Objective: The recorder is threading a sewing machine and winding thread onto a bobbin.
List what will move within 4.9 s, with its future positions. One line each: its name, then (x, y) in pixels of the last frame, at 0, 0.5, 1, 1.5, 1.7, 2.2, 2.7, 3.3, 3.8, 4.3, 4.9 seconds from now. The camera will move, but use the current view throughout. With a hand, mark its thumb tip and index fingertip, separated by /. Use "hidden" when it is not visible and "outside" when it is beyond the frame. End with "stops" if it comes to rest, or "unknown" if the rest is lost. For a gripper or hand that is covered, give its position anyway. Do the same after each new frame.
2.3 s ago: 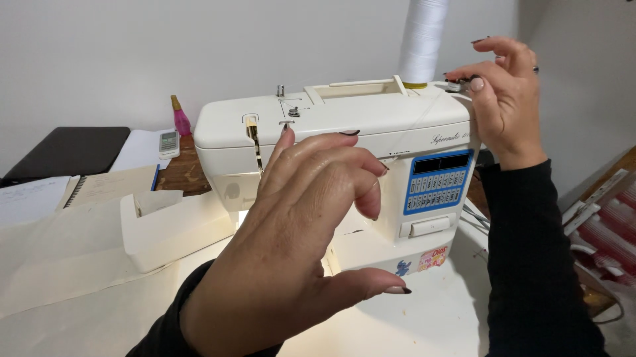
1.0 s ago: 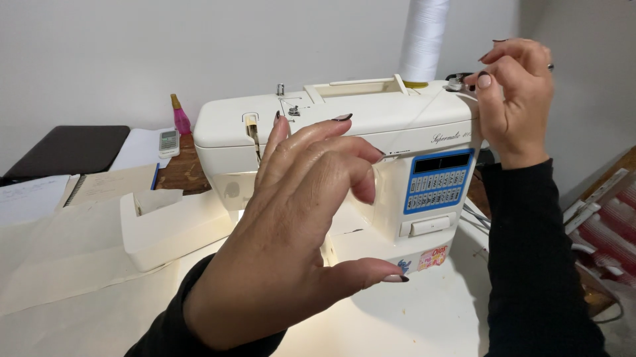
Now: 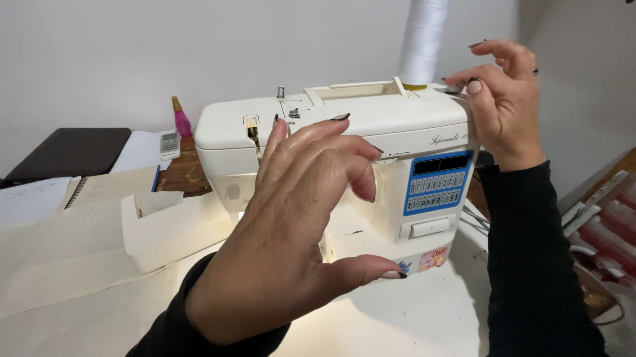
left hand: (400, 278)/(359, 198) (398, 267)/(354, 189) (397, 268)/(356, 188) (396, 268)/(355, 185) (395, 269)/(355, 185) (395, 269)/(355, 189) (395, 270)/(355, 192) (391, 271)/(354, 194) (393, 274)/(354, 200) (395, 286)/(356, 211) (393, 283)/(349, 209)
right hand: (477, 84)/(458, 87) (481, 85)/(468, 93) (483, 86)/(468, 91) (475, 85)/(458, 84) (474, 84)/(463, 90) (483, 85)/(471, 93) (481, 86)/(465, 90) (484, 86)/(464, 88) (477, 82)/(460, 88) (484, 83)/(470, 92) (482, 84)/(468, 92)

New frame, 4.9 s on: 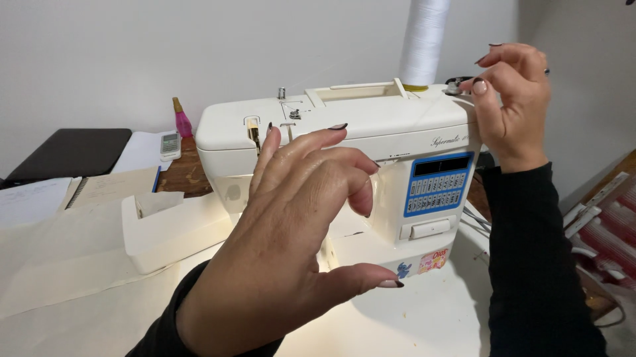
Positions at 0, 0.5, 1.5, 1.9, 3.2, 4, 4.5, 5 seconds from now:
left hand: (395, 284)/(352, 210) (397, 287)/(355, 211) (395, 278)/(350, 201) (393, 271)/(347, 198) (391, 272)/(346, 198) (392, 287)/(348, 216) (392, 286)/(347, 216) (391, 285)/(343, 213)
right hand: (483, 86)/(469, 94) (487, 85)/(469, 89) (479, 86)/(466, 93) (482, 86)/(468, 91) (483, 87)/(468, 96) (485, 86)/(470, 92) (478, 82)/(459, 85) (482, 86)/(470, 97)

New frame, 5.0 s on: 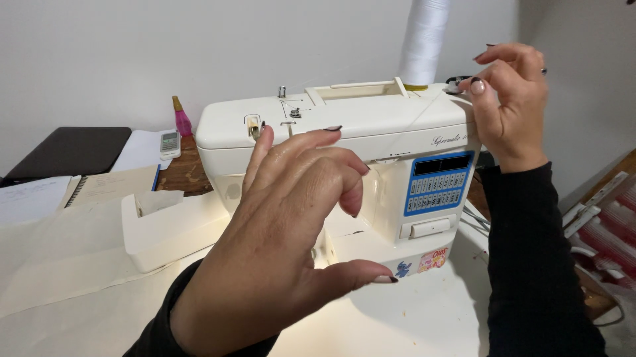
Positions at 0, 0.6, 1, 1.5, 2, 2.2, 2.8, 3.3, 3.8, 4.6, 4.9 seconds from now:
left hand: (391, 282)/(344, 210) (390, 285)/(342, 214) (392, 285)/(341, 212) (391, 286)/(341, 214) (388, 289)/(345, 219) (390, 289)/(346, 221) (393, 304)/(343, 259) (398, 314)/(339, 276) (398, 318)/(338, 281) (389, 300)/(335, 257) (388, 294)/(337, 242)
right hand: (482, 84)/(470, 95) (475, 81)/(461, 88) (479, 79)/(460, 82) (478, 81)/(460, 88) (490, 93)/(469, 89) (484, 90)/(457, 86) (483, 90)/(459, 88) (486, 91)/(470, 92) (484, 95)/(460, 93) (482, 92)/(456, 88) (482, 90)/(454, 85)

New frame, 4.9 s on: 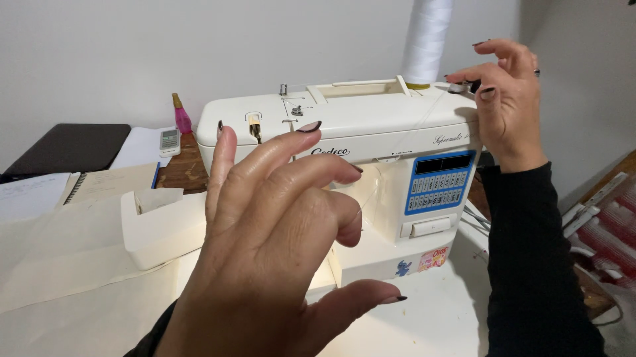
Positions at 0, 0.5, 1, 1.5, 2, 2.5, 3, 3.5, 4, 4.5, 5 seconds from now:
left hand: (393, 294)/(342, 242) (397, 294)/(346, 245) (399, 300)/(340, 245) (399, 299)/(343, 244) (400, 299)/(341, 242) (399, 289)/(349, 222) (386, 274)/(360, 213) (385, 274)/(357, 216) (387, 276)/(358, 222) (393, 288)/(357, 238) (401, 287)/(359, 225)
right hand: (487, 90)/(458, 85) (486, 93)/(470, 92) (488, 90)/(463, 86) (485, 89)/(464, 88) (495, 87)/(467, 85) (488, 91)/(466, 89) (492, 91)/(470, 88) (486, 92)/(462, 90) (491, 92)/(471, 90) (490, 94)/(465, 92) (483, 97)/(459, 91)

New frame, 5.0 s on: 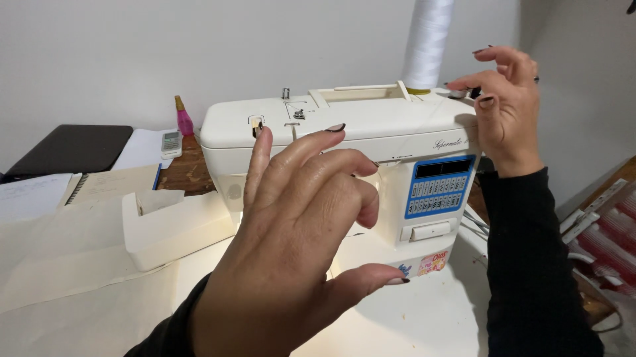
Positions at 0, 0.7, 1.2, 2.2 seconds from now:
left hand: (403, 288)/(362, 226) (391, 279)/(359, 216) (391, 274)/(361, 208) (395, 277)/(368, 208)

